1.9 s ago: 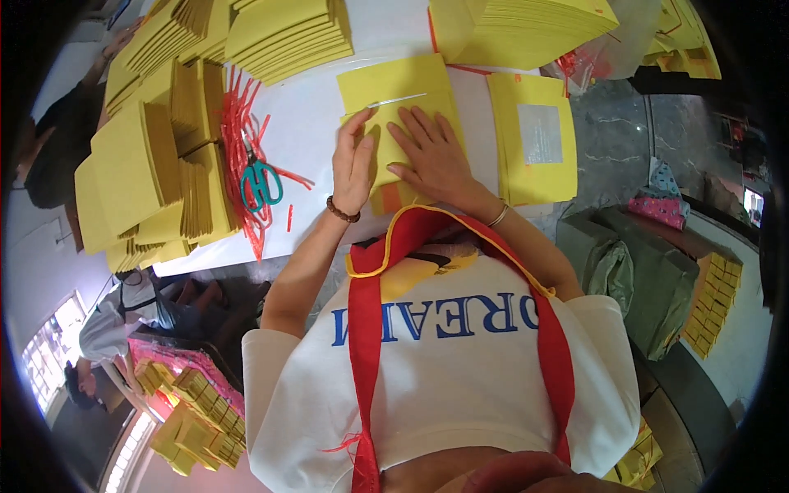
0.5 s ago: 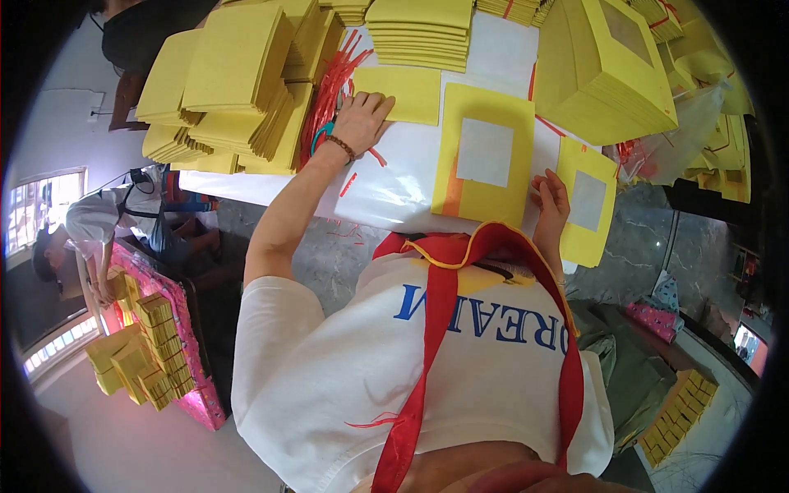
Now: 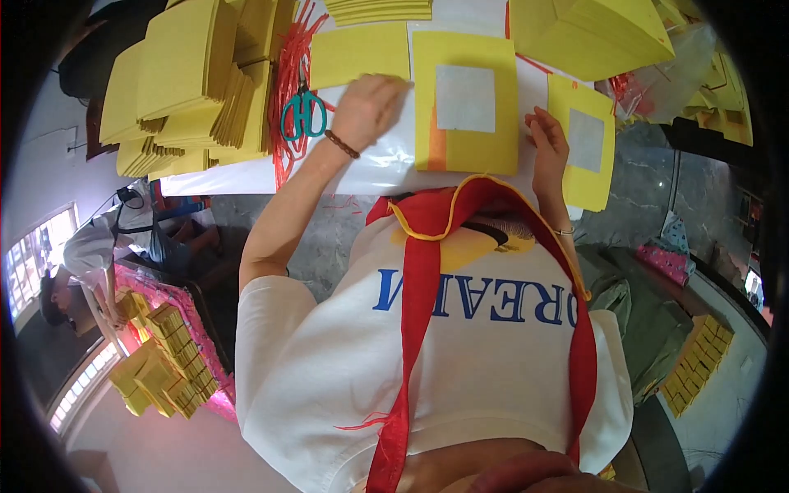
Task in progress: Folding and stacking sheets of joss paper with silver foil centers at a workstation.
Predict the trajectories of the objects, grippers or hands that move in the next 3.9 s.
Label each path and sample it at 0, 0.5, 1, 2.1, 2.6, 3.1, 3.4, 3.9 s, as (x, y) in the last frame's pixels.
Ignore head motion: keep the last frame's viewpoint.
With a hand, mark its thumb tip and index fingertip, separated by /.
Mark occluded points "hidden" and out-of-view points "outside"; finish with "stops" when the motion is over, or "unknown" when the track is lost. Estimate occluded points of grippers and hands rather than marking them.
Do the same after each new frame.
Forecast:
yellow joss paper bundle with silver foil: (465, 100) (463, 98) (464, 98) (466, 99) (466, 92) (463, 123) (467, 115) (461, 112)
left hand: (402, 102)/(406, 88) (435, 149)/(439, 138) (432, 128)/(431, 128) (430, 144)/(439, 131) (420, 133)/(439, 115) (422, 154)/(428, 142) (423, 117)/(416, 121) (420, 109)/(410, 111)
right hand: (533, 122)/(533, 110) (519, 129)/(513, 118) (502, 142)/(509, 118) (519, 142)/(520, 122) (510, 138)/(512, 126) (499, 168)/(500, 152) (503, 136)/(513, 110) (498, 133)/(504, 112)

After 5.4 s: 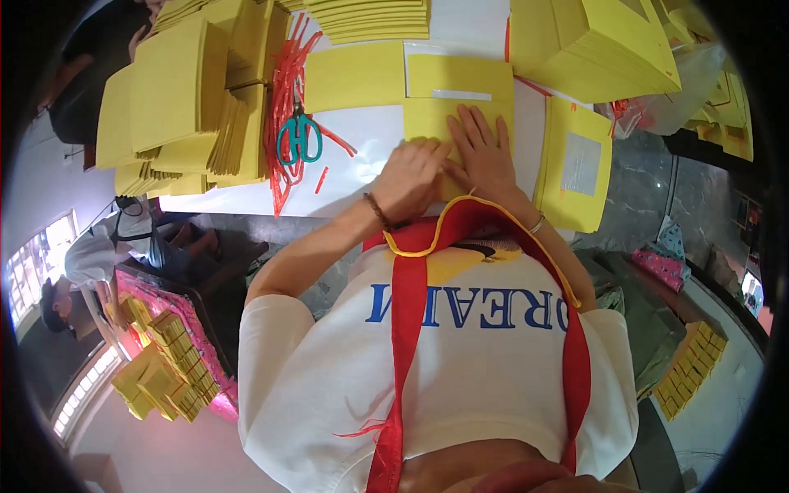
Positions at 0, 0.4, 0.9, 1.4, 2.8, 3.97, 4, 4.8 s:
yellow joss paper bundle with silver foil: (457, 133) (460, 129) (356, 73) stops
left hand: (436, 173)/(447, 143) (452, 162)/(463, 140) (346, 96)/(353, 73) (358, 107)/(356, 78) (412, 151)/(404, 117) (415, 149)/(415, 127) (416, 149)/(417, 127) (422, 152)/(419, 131)
right hand: (447, 158)/(453, 118) (522, 115)/(522, 87) (536, 139)/(532, 124) (527, 138)/(523, 126) (519, 146)/(519, 128) (515, 156)/(510, 142) stops

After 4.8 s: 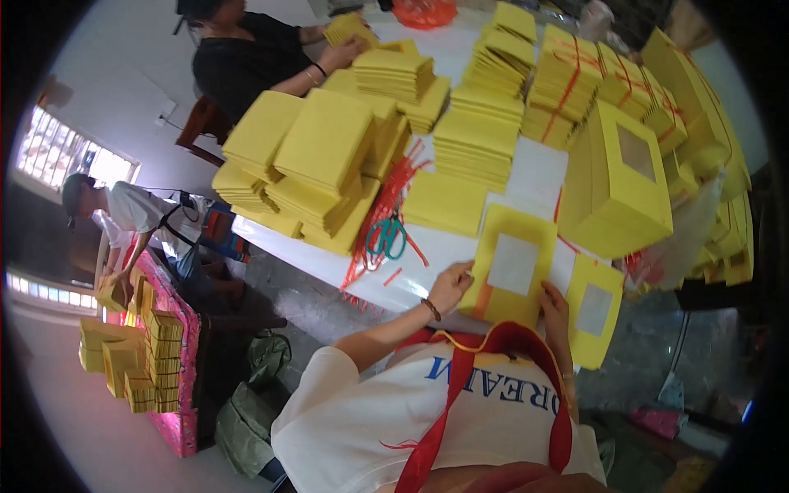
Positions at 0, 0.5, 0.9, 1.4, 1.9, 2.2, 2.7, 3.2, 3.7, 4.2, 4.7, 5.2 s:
left hand: (471, 279)/(473, 261) (464, 301)/(473, 283) (469, 301)/(475, 292) (473, 284)/(472, 282) (472, 281)/(469, 281) (474, 277)/(473, 278) (470, 279)/(470, 280) (481, 292)/(492, 275) (465, 298)/(484, 297) (466, 305)/(478, 295) (469, 286)/(478, 279) (461, 309)/(479, 296)
right hand: (540, 294)/(540, 284) (523, 304)/(525, 290) (541, 293)/(531, 289) (552, 300)/(535, 286) (540, 303)/(534, 286) (531, 302)/(533, 285) (530, 305)/(536, 284) (532, 297)/(534, 284) (530, 298)/(533, 285) (534, 296)/(535, 284) stops

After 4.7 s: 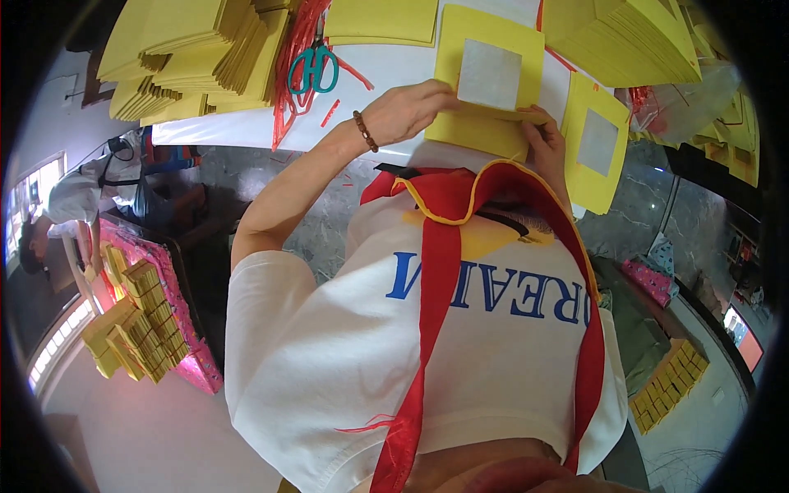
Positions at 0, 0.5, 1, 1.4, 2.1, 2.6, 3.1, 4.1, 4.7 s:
yellow joss paper bundle with silver foil: (489, 75) (490, 74) (489, 74) (489, 74) (489, 72) (490, 98) (484, 104) (483, 94) (485, 91)
left hand: (436, 110)/(448, 100) (430, 141)/(452, 122) (432, 139)/(450, 123) (437, 122)/(437, 118) (435, 94)/(452, 85) (431, 121)/(453, 110) (441, 130)/(455, 118) (452, 102)/(427, 62) (480, 108)/(480, 70)
right hand: (522, 126)/(527, 105) (526, 122)/(528, 105) (527, 123)/(527, 106) (528, 122)/(527, 107) (525, 125)/(528, 106) (520, 136)/(527, 114) (517, 158)/(520, 141) (514, 119)/(523, 100) (513, 113)/(523, 97)

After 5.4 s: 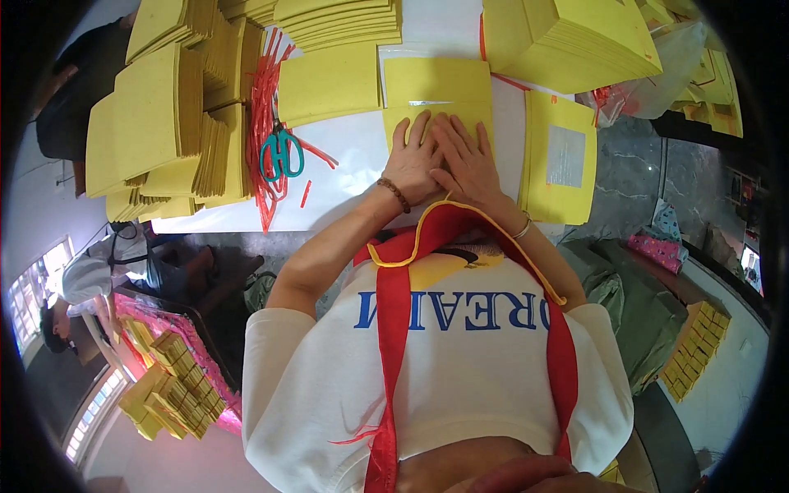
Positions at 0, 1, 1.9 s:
yellow joss paper bundle with silver foil: (438, 139) (440, 140) (340, 69)
left hand: (444, 167)/(450, 129) (435, 166)/(444, 142) (315, 88)/(328, 62)
right hand: (428, 173)/(428, 135) (499, 122)/(499, 95) (516, 142)/(511, 127)

